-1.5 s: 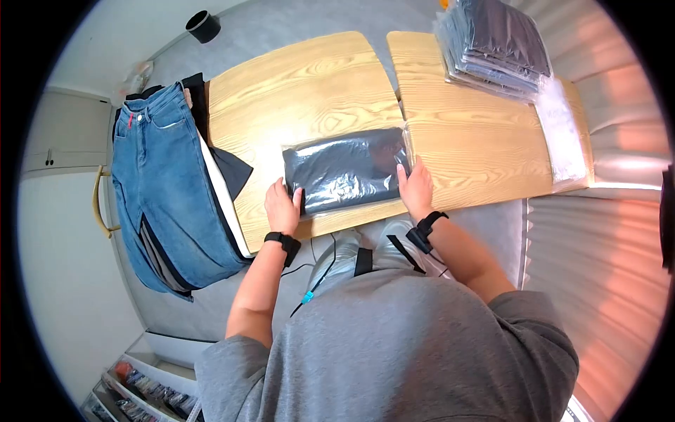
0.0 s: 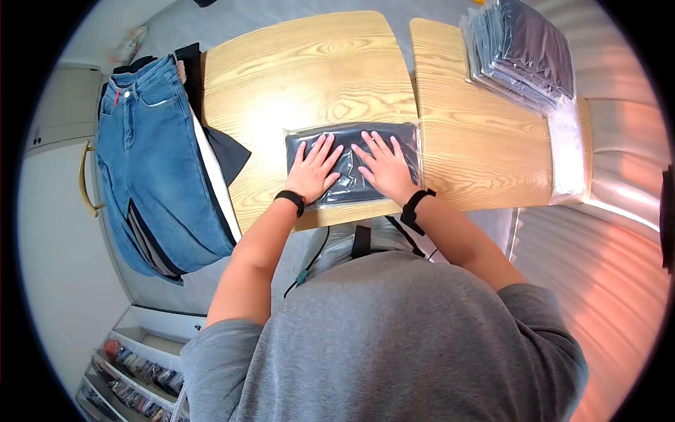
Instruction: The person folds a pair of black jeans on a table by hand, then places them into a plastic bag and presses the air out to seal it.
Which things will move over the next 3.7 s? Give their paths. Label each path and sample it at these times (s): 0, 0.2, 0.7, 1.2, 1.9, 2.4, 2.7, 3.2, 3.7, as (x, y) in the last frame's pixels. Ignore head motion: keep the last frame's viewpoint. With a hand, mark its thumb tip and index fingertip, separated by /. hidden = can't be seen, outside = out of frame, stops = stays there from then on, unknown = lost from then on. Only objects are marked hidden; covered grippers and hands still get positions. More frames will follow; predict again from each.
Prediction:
black jeans in clear plastic bag: (352, 162) (354, 163) (352, 160) (354, 161) (356, 157) (355, 159) (355, 164) (355, 167) (412, 165)
left hand: (338, 172)/(340, 143) (348, 178)/(349, 148) (346, 175)/(347, 144) (348, 173)/(351, 144) (381, 164)/(384, 137) (380, 164)/(385, 135) (301, 173)/(284, 155) (300, 177)/(295, 173) (343, 162)/(335, 161)

